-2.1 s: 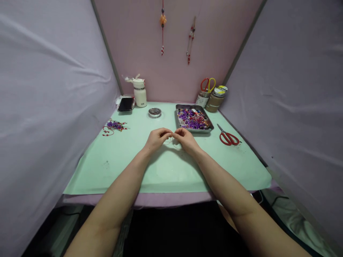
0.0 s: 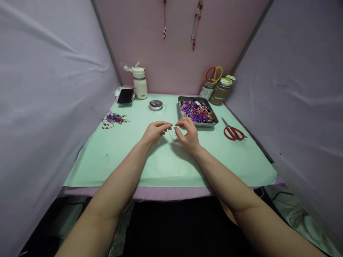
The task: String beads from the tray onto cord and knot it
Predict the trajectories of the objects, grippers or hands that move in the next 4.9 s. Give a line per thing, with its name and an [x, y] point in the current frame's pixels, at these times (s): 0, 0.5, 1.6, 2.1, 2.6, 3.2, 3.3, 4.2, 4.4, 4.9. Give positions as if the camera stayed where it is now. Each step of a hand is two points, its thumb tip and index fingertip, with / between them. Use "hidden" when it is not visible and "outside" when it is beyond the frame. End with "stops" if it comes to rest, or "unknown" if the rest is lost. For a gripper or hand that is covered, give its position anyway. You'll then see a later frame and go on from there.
left hand: [172, 124]/[172, 125] [173, 127]/[173, 129] [170, 124]/[170, 124] [171, 125]/[171, 126] [171, 126]/[171, 127] [169, 124]/[169, 125] [169, 124]/[169, 124] [172, 126]/[174, 126] [172, 127]/[174, 128] [176, 132]/[177, 133]
right hand: [177, 128]/[175, 126] [170, 134]/[166, 134] [171, 127]/[171, 129] [172, 126]/[172, 127] [173, 126]/[173, 128] [172, 126]/[172, 128] [170, 128]/[171, 131] [172, 125]/[173, 124] [173, 125]/[172, 125] [201, 107]/[200, 111]

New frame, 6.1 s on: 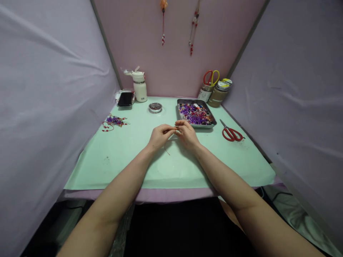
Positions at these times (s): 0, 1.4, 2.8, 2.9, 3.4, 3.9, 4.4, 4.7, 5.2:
thin red cord with beads: [174, 134] [174, 130] [173, 131] [174, 132] [173, 130] [171, 131] [167, 125] [162, 119] [162, 119]
left hand: [175, 130]/[177, 130] [173, 128]/[173, 126] [172, 128]/[171, 128] [172, 128]/[171, 128] [170, 128]/[169, 129] [171, 128]/[170, 127] [159, 121]/[160, 120] [147, 117]/[147, 116] [148, 119]/[147, 116]
right hand: [179, 127]/[178, 123] [176, 128]/[177, 128] [175, 128]/[177, 130] [177, 127]/[179, 129] [179, 126]/[180, 128] [174, 129]/[173, 134] [177, 127]/[177, 132] [189, 120]/[189, 125] [195, 117]/[196, 121]

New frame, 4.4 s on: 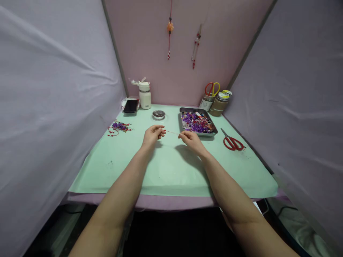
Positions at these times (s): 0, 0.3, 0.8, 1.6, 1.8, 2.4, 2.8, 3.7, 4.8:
thin red cord with beads: [170, 132] [166, 126] [166, 127] [168, 140] [168, 140] [161, 140] [162, 140] [165, 139] [162, 140]
small clear bead: hidden hidden hidden hidden hidden hidden hidden [192, 139] [183, 139]
left hand: [163, 128]/[164, 128] [151, 124]/[152, 123] [152, 126]/[151, 123] [155, 137]/[156, 137] [160, 132]/[160, 130] [178, 136]/[178, 138] [177, 137]/[176, 138] [174, 136]/[174, 137] [175, 138]/[177, 140]
right hand: [180, 135]/[179, 139] [191, 128]/[191, 133] [197, 125]/[198, 129] [193, 128]/[193, 132] [189, 131]/[189, 134] [180, 136]/[181, 139] [182, 135]/[182, 139] [192, 140]/[192, 138] [183, 139]/[182, 138]

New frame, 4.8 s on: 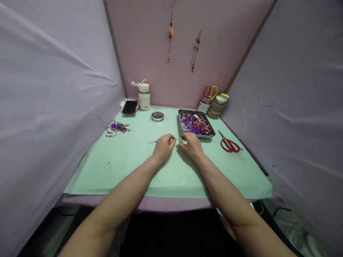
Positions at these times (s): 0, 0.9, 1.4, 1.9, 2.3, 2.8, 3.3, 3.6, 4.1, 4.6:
thin red cord with beads: [160, 141] [160, 141] [160, 141] [160, 141] [160, 141] [162, 140] [164, 140] [164, 141] [174, 134] [174, 134]
left hand: [174, 140]/[175, 142] [174, 140]/[175, 142] [174, 140]/[175, 142] [176, 139]/[176, 139] [176, 139]/[176, 140] [175, 137]/[176, 138] [175, 136]/[176, 137] [175, 137]/[176, 138] [170, 134]/[170, 135] [169, 133]/[169, 136]
right hand: [181, 140]/[181, 140] [180, 141]/[179, 140] [178, 141]/[178, 140] [177, 140]/[177, 140] [177, 141]/[176, 140] [179, 138]/[178, 139] [183, 137]/[181, 136] [177, 139]/[176, 139] [191, 129]/[188, 133] [204, 127]/[201, 129]

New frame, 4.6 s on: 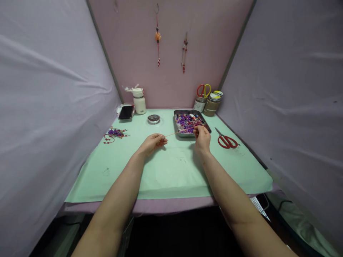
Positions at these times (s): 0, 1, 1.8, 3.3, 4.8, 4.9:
thin red cord with beads: [169, 136] [169, 144] [169, 143] stops
left hand: [164, 135]/[164, 138] [171, 142]/[169, 145] [172, 144]/[172, 143] [169, 142]/[170, 141] [159, 141]/[161, 141] [159, 142]/[162, 141]
right hand: [198, 126]/[196, 128] [172, 142]/[171, 143] [174, 142]/[174, 144] [175, 141]/[174, 142] [191, 137]/[191, 140] [190, 137]/[190, 140]

